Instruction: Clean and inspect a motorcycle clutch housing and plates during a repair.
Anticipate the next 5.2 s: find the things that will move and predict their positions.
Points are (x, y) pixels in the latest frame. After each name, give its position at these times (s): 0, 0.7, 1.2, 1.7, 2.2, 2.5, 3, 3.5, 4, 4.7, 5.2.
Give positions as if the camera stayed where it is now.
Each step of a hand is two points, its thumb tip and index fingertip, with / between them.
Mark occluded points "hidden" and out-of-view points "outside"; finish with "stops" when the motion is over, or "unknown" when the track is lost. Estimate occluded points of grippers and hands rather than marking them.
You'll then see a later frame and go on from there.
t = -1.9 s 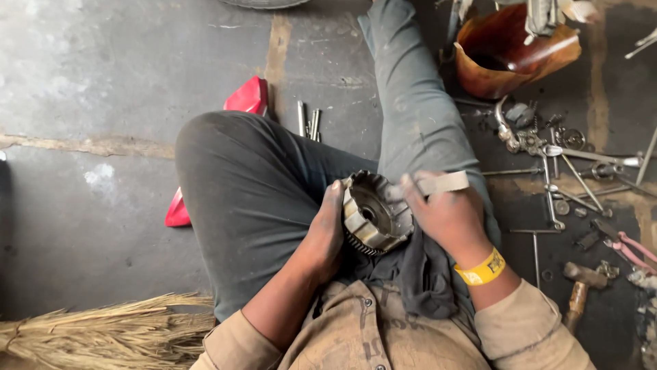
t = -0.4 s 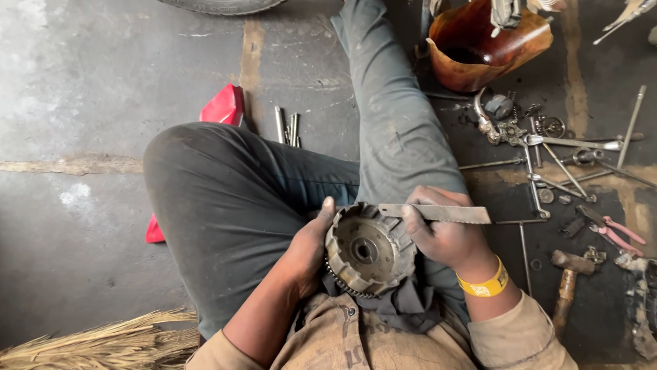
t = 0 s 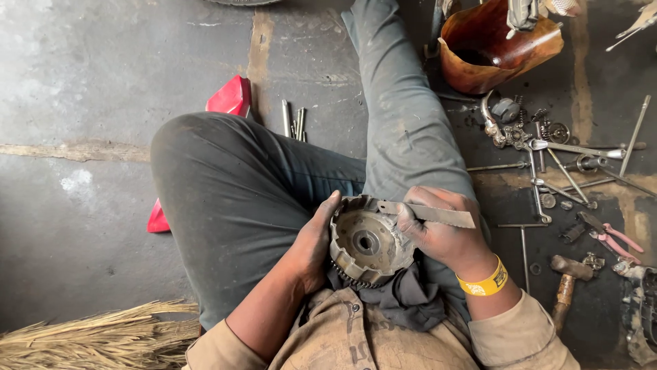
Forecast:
flat hacksaw blade piece: (427, 213) (428, 200) (426, 194) (418, 198) (431, 191) (416, 195) (401, 190) (396, 186) (432, 173) (412, 204) (404, 215)
left hand: (335, 192)/(370, 210) (338, 198)/(366, 208) (333, 194)/(373, 210) (333, 196)/(372, 209) (333, 194)/(372, 208) (329, 192)/(367, 206) (327, 195)/(365, 209) (331, 198)/(366, 210) (334, 198)/(365, 208) (341, 205)/(365, 216) (339, 206)/(364, 217)
right hand: (394, 205)/(415, 210) (393, 202)/(408, 206) (394, 198)/(406, 202) (392, 196)/(408, 203) (400, 190)/(411, 199) (387, 194)/(395, 195) (376, 195)/(386, 193) (371, 198)/(379, 196) (399, 183)/(398, 185) (392, 209)/(391, 199) (386, 220)/(377, 204)

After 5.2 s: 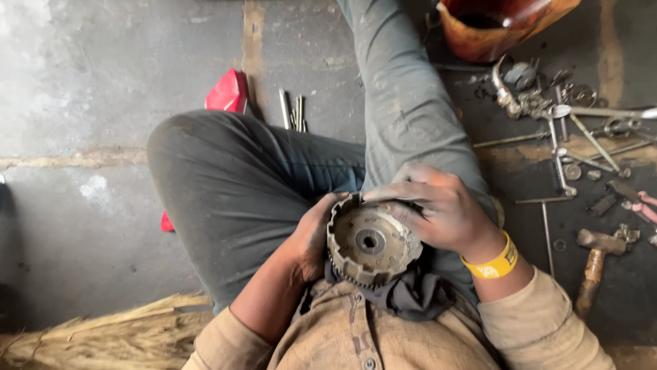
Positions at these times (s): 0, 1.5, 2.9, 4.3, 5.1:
flat hacksaw blade piece: (402, 202) (369, 196) (384, 206) (350, 225) (367, 220)
right hand: (384, 209)/(372, 193) (363, 202)/(351, 165) (367, 211)/(351, 182) (354, 236)/(327, 206) (361, 220)/(335, 202)

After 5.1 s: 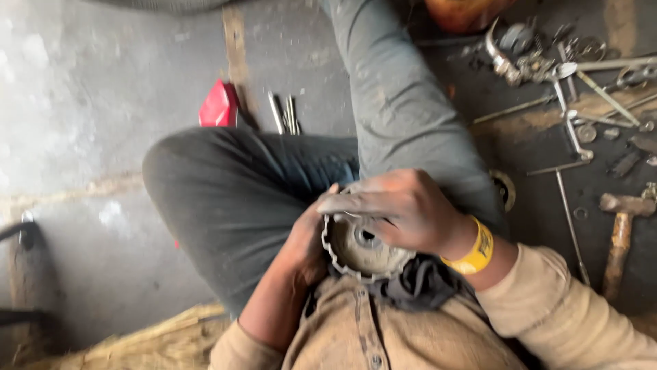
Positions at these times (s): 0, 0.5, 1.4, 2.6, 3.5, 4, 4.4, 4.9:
round metal clutch housing: (368, 234) (371, 234) (371, 225) (374, 221) (373, 226) (376, 219) (377, 226) (379, 224)
flat hacksaw blade piece: (357, 215) (359, 212) (360, 206) (366, 287) (397, 248) (362, 285) (379, 255) (386, 261)
left hand: (337, 188)/(369, 197) (336, 185)/(367, 190) (335, 185)/(366, 188) (332, 191)/(360, 182) (339, 196)/(364, 184) stops
right hand: (353, 215)/(322, 200) (361, 213)/(325, 199) (353, 207)/(326, 190) (362, 291)/(353, 275) (380, 240)/(378, 227) (362, 277)/(350, 268) (381, 258)/(363, 241) (360, 263)/(361, 252)

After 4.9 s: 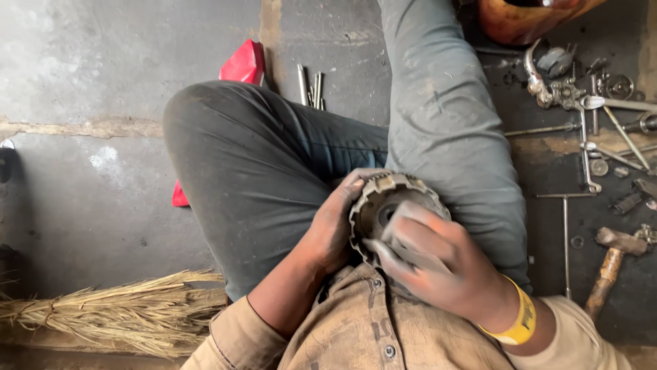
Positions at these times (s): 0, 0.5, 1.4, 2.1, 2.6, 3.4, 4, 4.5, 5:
round metal clutch housing: (398, 218) (400, 227) (401, 227) (404, 229) (410, 230) (410, 238) (408, 234) (410, 236) (404, 239)
flat hacksaw blade piece: (411, 255) (417, 268) (451, 273) (438, 276) (475, 286) (477, 310) (475, 296) (486, 310) (520, 289)
left hand: (360, 179)/(390, 176) (366, 186)/(397, 184) (364, 184)/(396, 184) (368, 185)/(397, 185) (379, 200)/(404, 185) (389, 213)/(410, 191) (384, 211)/(405, 192) (390, 235)/(400, 189) (382, 235)/(397, 194)
right hand: (380, 254)/(387, 242) (403, 277)/(403, 253) (419, 278)/(414, 272) (414, 281)/(414, 240) (457, 298)/(444, 268) (463, 320)/(454, 290) (459, 303)/(456, 280) (460, 289)/(464, 272) (470, 275)/(481, 270)

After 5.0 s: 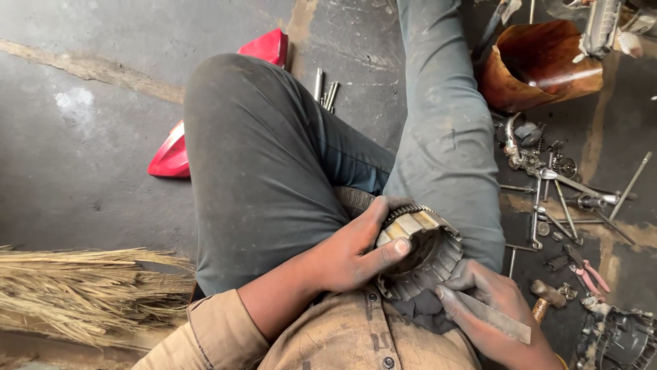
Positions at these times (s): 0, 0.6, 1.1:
round metal clutch housing: (418, 251) (399, 246) (447, 256)
flat hacksaw blade piece: (489, 313) (527, 248) hidden
left hand: (407, 243)/(410, 209) (378, 226)/(392, 205) (397, 222)/(410, 207)
right hand: (446, 296)/(456, 293) (516, 255)/(520, 243) (466, 300)/(549, 242)

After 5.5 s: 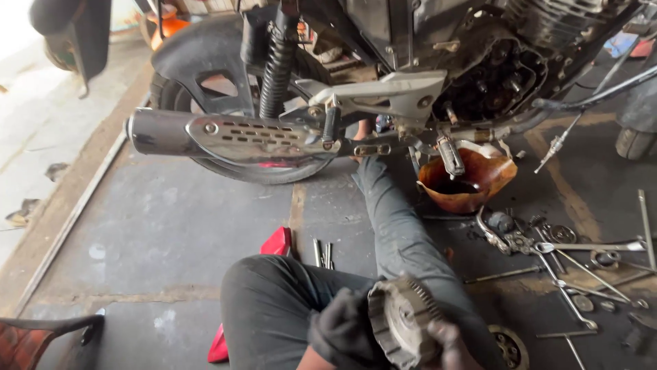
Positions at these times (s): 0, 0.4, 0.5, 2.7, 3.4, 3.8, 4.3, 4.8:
round metal clutch housing: (408, 322) (414, 305) (406, 305) (412, 312) (418, 319) (397, 343) (431, 321) (423, 320)
dark grey rag: (342, 328) (352, 321) (354, 319) (363, 311) (372, 348) (362, 350) (348, 318) (372, 336)
left hand: (378, 319)/(372, 300) (379, 338)/(376, 327) (380, 331)/(380, 319) outside/(406, 351) (396, 343)/(402, 319) (400, 361)/(412, 339) (372, 345)/(378, 334) (399, 348)/(408, 331)
right hand: (453, 341)/(413, 322) (449, 299)/(414, 282) (435, 308)/(405, 288) (444, 311)/(409, 285) (443, 343)/(428, 281) outside/(397, 308) (457, 346)/(439, 284) (444, 338)/(427, 275)

